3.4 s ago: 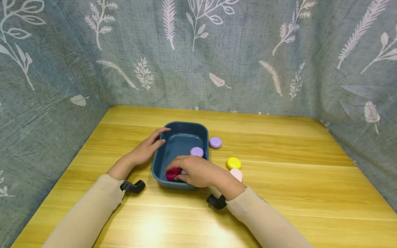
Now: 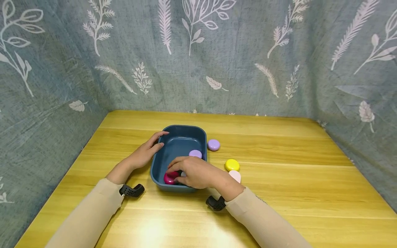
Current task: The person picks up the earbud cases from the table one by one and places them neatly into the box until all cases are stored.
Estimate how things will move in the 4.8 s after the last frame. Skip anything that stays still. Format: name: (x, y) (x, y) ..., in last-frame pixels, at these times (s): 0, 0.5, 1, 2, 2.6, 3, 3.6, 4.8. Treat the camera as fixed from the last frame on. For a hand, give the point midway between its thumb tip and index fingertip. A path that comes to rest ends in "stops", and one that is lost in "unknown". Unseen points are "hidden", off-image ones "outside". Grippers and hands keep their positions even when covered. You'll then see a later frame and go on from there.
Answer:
right hand: (177, 176) (178, 173) (185, 163) (195, 151) (203, 144) (209, 139) (213, 139) (213, 142)

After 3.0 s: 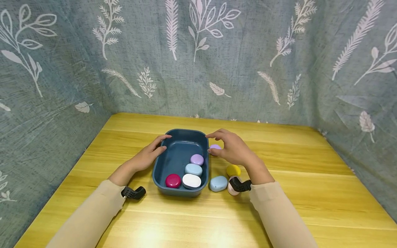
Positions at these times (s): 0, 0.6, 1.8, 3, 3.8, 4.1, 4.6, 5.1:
right hand: (212, 144) (215, 143) (215, 147) (219, 156) (218, 156) (218, 154) (218, 152) (219, 150)

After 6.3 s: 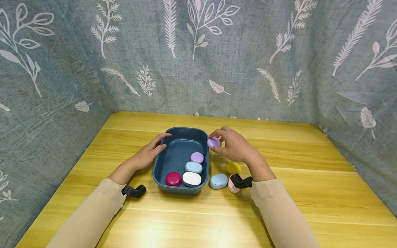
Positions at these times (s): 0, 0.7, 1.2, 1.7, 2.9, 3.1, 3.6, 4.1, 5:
round lavender earbud case: (214, 143) (212, 143) (210, 141) (208, 142) (206, 143) (206, 144) (204, 144) (200, 146) (196, 149)
right hand: (214, 143) (213, 143) (212, 143) (210, 144) (207, 145) (207, 145) (205, 146) (202, 149) (197, 152)

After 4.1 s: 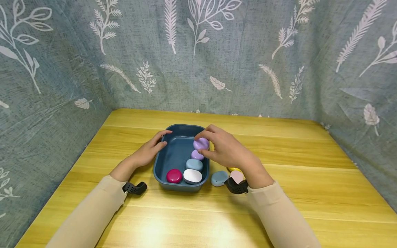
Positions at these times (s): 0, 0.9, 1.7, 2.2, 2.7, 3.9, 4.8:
round lavender earbud case: (201, 144) (196, 147) (193, 150) (190, 151) (188, 152) (183, 157) (182, 160)
right hand: (203, 147) (198, 149) (194, 151) (192, 152) (190, 153) (185, 158) (184, 161)

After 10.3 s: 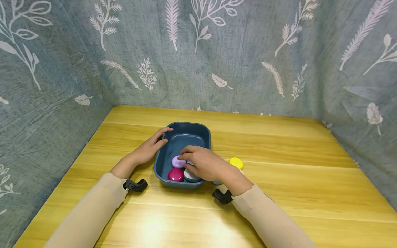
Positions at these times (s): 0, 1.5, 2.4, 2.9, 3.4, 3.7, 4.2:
right hand: (187, 162) (209, 156) (221, 160) (221, 165) (221, 172) (221, 176) (222, 179)

